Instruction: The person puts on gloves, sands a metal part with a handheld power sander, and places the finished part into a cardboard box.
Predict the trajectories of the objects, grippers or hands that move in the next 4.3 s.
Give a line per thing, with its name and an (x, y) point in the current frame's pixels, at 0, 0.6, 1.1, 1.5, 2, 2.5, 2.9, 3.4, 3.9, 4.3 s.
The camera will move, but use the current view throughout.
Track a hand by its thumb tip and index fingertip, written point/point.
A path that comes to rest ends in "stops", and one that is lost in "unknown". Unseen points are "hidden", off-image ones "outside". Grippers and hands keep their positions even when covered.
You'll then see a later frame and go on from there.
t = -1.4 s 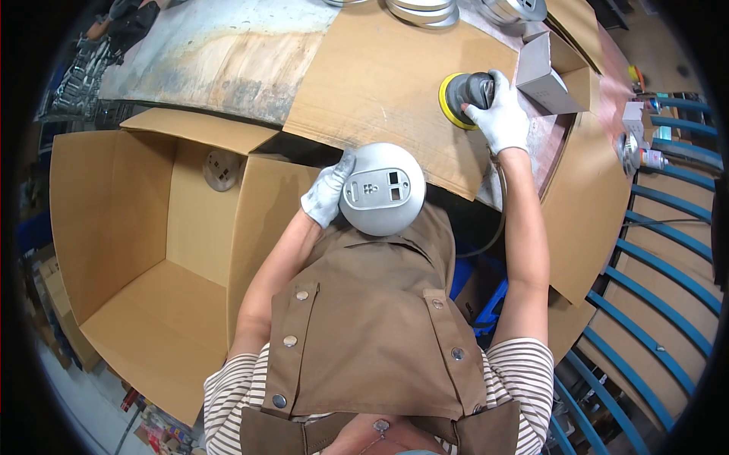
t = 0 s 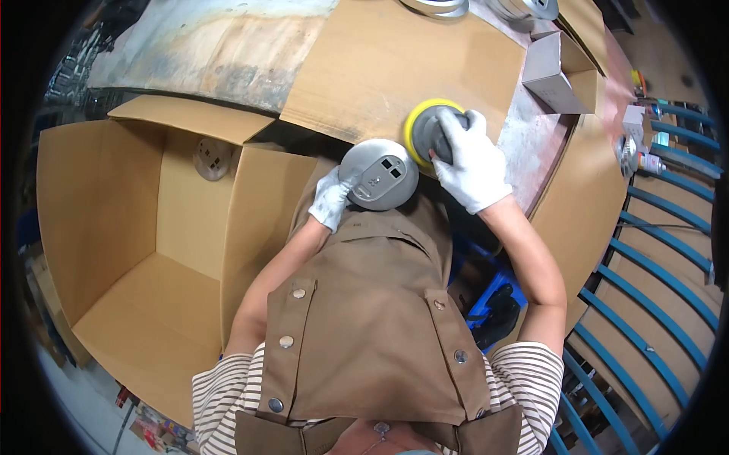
round silver metal housing: (378, 174) (379, 176) (379, 184) (384, 146) (386, 149) (380, 165) (376, 171) (376, 168) stops
power sander with yellow pad: (436, 134) (459, 106) (454, 93) (454, 93) (454, 93) (450, 92) (450, 92) (450, 92) (444, 91) (424, 127)
left hand: (357, 166)/(359, 168) (357, 168)/(360, 168) (347, 139)/(364, 155) (341, 144)/(367, 140) (360, 149)/(368, 141) (364, 170)/(362, 154) (360, 170)/(353, 156) (357, 176)/(357, 160) stops
right hand: (439, 155)/(440, 113) (458, 115)/(477, 75) (420, 137)/(434, 118) (427, 135)/(419, 140) (428, 139)/(422, 145) (449, 100)/(475, 62) (432, 116)/(448, 88) (403, 153)/(411, 128) (440, 96)/(464, 62) (426, 145)/(436, 107)

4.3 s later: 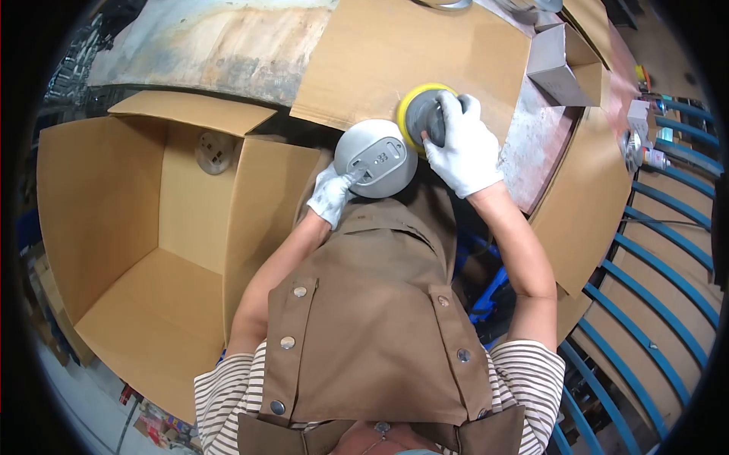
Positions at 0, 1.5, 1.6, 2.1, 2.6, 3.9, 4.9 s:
round silver metal housing: (376, 158) (383, 165) (383, 164) (385, 165) (385, 165) (372, 132) (370, 129)
power sander with yellow pad: (429, 117) (414, 94) (416, 94) (411, 95) (454, 86) (477, 78) (477, 78)
left hand: (363, 167)/(359, 155) (370, 168)/(359, 150) (371, 169)/(358, 151) (380, 170)/(363, 152) (378, 176)/(363, 150) (316, 108)/(343, 111) (321, 119)/(346, 115)
right hand: (431, 136)/(441, 97) (418, 103)/(413, 67) (423, 108)/(424, 63) (417, 111)/(423, 66) (452, 91)/(472, 52) (408, 123)/(417, 105) (398, 130)/(407, 109)

